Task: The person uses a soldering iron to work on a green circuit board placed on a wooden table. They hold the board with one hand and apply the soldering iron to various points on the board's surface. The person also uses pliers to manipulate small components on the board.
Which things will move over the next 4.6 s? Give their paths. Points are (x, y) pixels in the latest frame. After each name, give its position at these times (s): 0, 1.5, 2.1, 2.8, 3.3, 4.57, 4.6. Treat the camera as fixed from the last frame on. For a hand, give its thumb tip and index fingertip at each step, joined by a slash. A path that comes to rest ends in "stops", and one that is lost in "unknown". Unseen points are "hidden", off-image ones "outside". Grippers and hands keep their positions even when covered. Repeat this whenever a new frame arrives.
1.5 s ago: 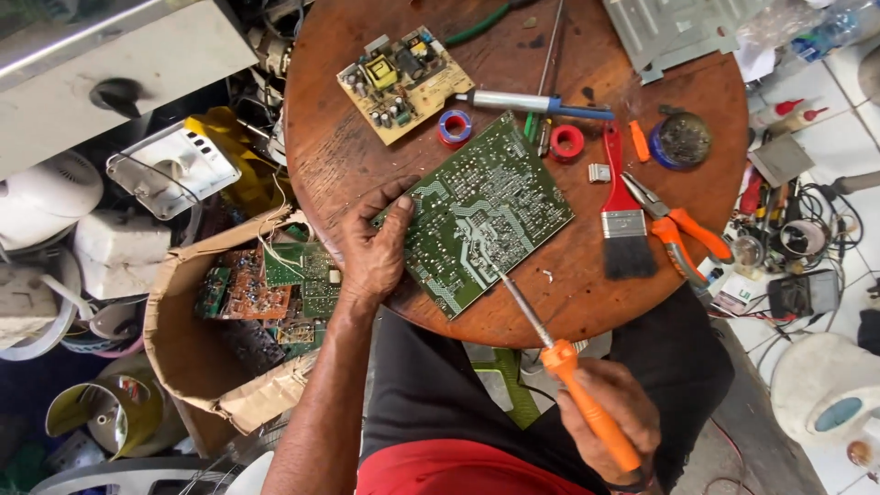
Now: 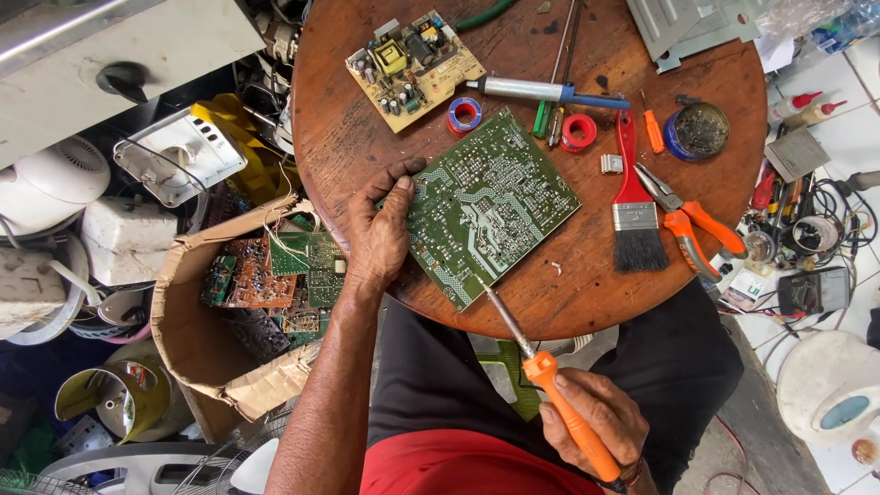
orange-handled soldering iron: (549, 381) (529, 351) (530, 348) (540, 335) (544, 330) (549, 323) (549, 323)
right hand: (543, 404)/(558, 379) (520, 372)/(539, 354) (524, 368)/(540, 349) (546, 357)/(553, 335) (551, 349)/(555, 328) (561, 342)/(560, 320) (560, 342)/(560, 320)

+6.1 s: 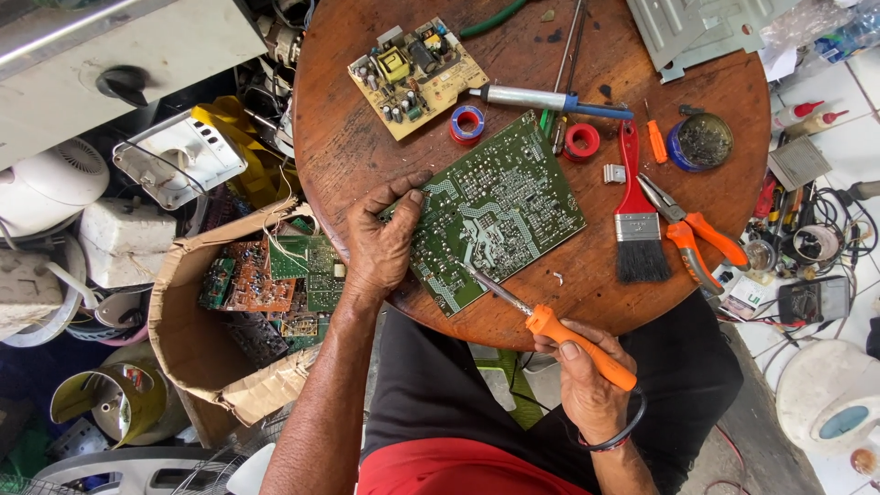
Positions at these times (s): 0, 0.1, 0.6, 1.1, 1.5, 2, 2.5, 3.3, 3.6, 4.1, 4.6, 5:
orange-handled soldering iron: (551, 327) (552, 327) (549, 330) (547, 330) (545, 329) (539, 339) (518, 350) (533, 365) (531, 356) stops
right hand: (565, 344)/(560, 322) (566, 344)/(560, 324) (562, 347)/(559, 326) (561, 346)/(558, 327) (560, 347)/(557, 326) (546, 363)/(551, 339) (514, 378)/(534, 357) (534, 392)/(548, 366) (533, 383)/(543, 358) stops

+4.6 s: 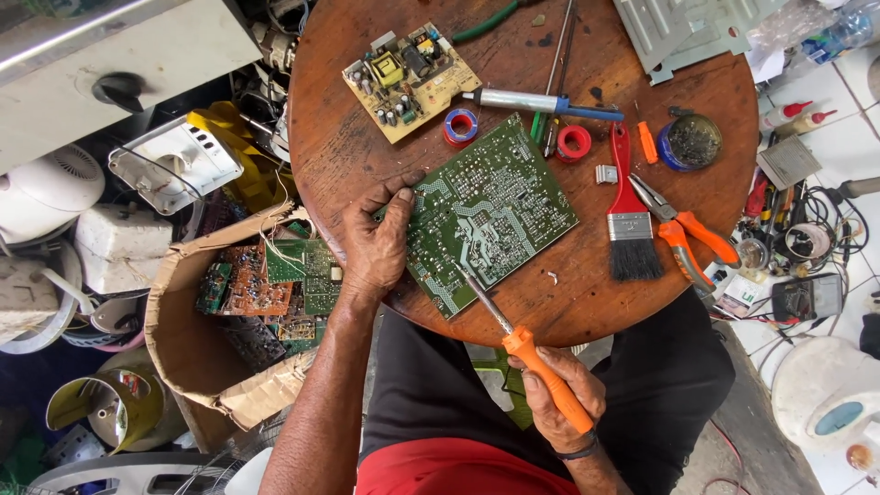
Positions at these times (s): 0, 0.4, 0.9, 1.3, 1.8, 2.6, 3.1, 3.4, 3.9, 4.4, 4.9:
orange-handled soldering iron: (525, 351) (528, 350) (528, 348) (540, 352) (572, 359) (504, 365) (508, 374) stops
orange-handled needle-nose pliers: (674, 224) (674, 224) (674, 224) (674, 224) (674, 224) (685, 225) (667, 343) (660, 346) (650, 347) (654, 347) (677, 318)
left hand: (407, 190)/(419, 177) (407, 191)/(417, 179) (407, 191)/(417, 178) (408, 191)/(417, 176) (542, 379)/(549, 351) (504, 393)/(497, 368) (499, 406)/(498, 370) (500, 411)/(500, 372) (495, 411)/(491, 369) (493, 407)/(490, 363) (501, 404)/(497, 370)
right hand: (528, 377)/(537, 351) (533, 377)/(541, 353) (533, 377)/(540, 350) (545, 382)/(552, 354) (540, 391)/(576, 384) (668, 254)/(698, 204) (654, 359)/(654, 315) (647, 362)/(649, 317) (636, 363)/(640, 322) (641, 363)/(631, 329) (661, 336)/(670, 294)

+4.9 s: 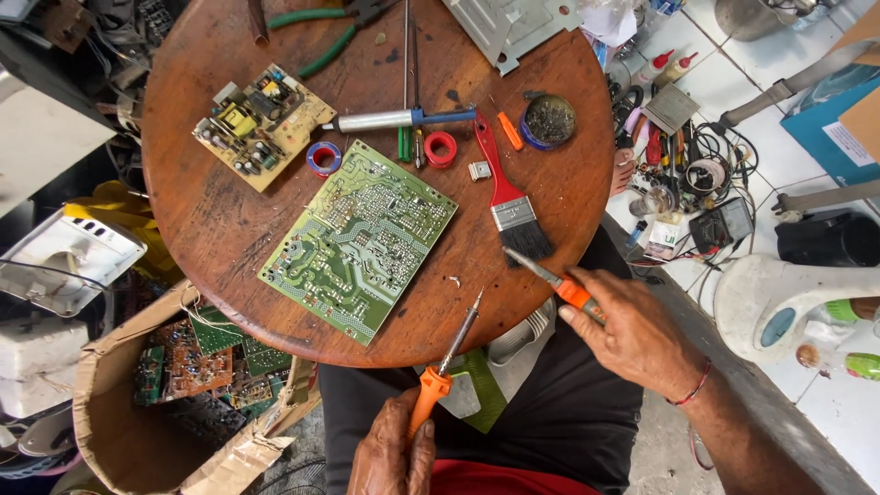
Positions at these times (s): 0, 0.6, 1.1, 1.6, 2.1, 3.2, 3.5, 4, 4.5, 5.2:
orange-handled soldering iron: (432, 389) (428, 383) (430, 383) (525, 344) (584, 298) (610, 147) (623, 259) (513, 365) (485, 379) (475, 355)
large green circuit board: (359, 241) (359, 241) (359, 241) (359, 241) (359, 241) (359, 241) (372, 241) (384, 231) stops
orange-handled needle-nose pliers: (571, 290) (571, 204) stops
left hand: (428, 421)/(423, 387) (413, 406)/(444, 395) (411, 405)/(449, 396) (514, 387)/(557, 372) (541, 383)/(516, 344) (250, 274)/(226, 260) (277, 250)/(279, 243) (309, 224)/(299, 245) (311, 223)/(300, 247) (302, 223)/(298, 250)
right hand: (562, 311)/(563, 268) (561, 233)/(582, 195) (580, 249)/(606, 204) (544, 397)/(573, 384) (550, 342)/(573, 312) (608, 153)/(620, 136) (649, 270)/(645, 259) (515, 390)/(522, 362) (486, 398)/(495, 376) (478, 372)/(485, 352)

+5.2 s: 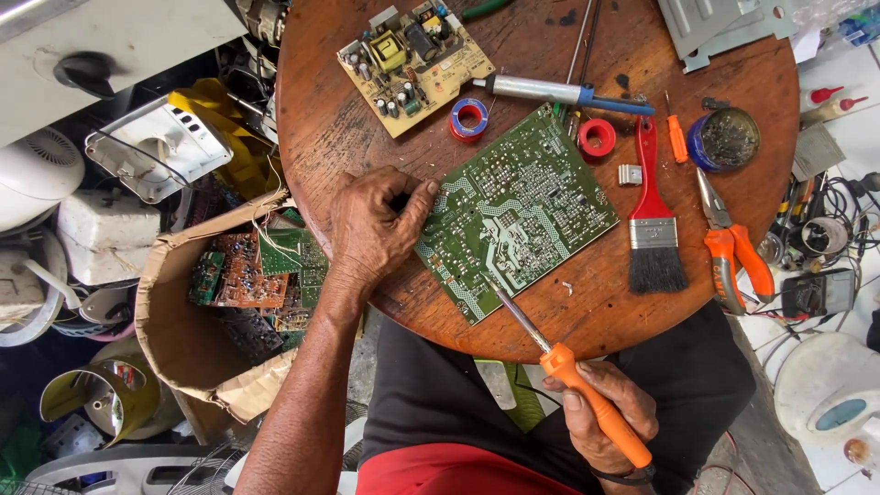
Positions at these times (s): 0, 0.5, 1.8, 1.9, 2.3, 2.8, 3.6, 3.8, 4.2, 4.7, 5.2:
orange-handled soldering iron: (567, 371) (560, 362) (565, 355) (565, 355) (555, 351) (555, 350) (558, 354) (579, 365) (590, 355) (597, 357) (580, 358)
red solder wire spool: (597, 138) (597, 138) (597, 138) (597, 138) (597, 138) (531, 191) (401, 297) (416, 316) (422, 305) (431, 304) (471, 399)
silver and blue desoldering pump: (564, 94) (564, 94) (564, 94) (564, 94) (564, 94) (549, 93) (547, 66) stops
left hand: (432, 184)/(416, 211) (431, 184)/(415, 209) (433, 184)/(415, 208) (432, 185)/(415, 207) (462, 167)/(443, 159) (592, 127)/(599, 125) (414, 297)/(403, 277) (422, 312)/(418, 292) (440, 294)/(434, 288) (461, 288)/(446, 297) (513, 405)/(507, 373)
right hand: (568, 390)/(578, 371) (560, 380)/(569, 361) (571, 372)/(575, 350) (572, 374)/(577, 349) (563, 366)/(565, 354) (560, 364)/(560, 352) (561, 371)/(569, 355) (588, 398)/(601, 367) (599, 403)/(601, 362) (601, 403)/(611, 364) (549, 384)/(580, 383)

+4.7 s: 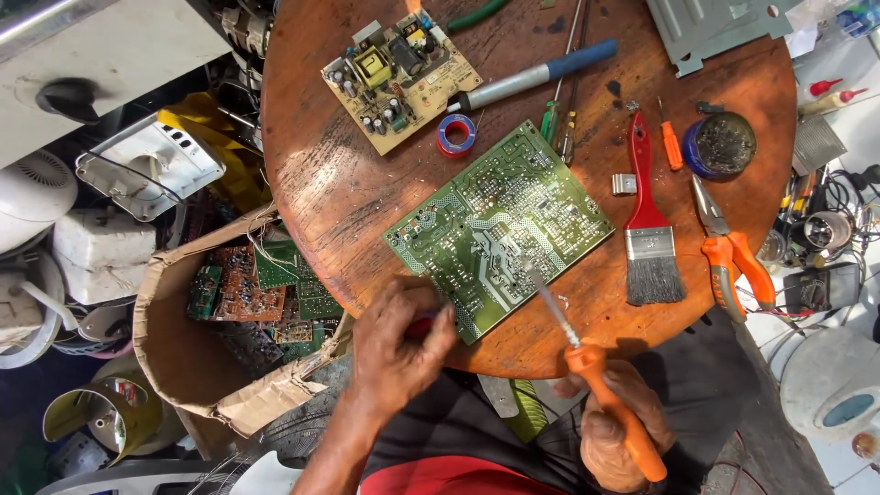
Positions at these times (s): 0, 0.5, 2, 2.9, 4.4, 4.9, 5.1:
orange-handled soldering iron: (593, 371) (573, 377) (559, 370) stops
red solder wire spool: (419, 327) (461, 430) hidden hidden hidden hidden hidden
left hand: (451, 308)/(436, 317) (504, 434)/(499, 399) (439, 314)/(431, 309) (439, 314)/(431, 310) (445, 311)/(435, 308) stops
right hand: (598, 419)/(608, 377) (543, 405)/(574, 405) (563, 398)/(568, 369) stops

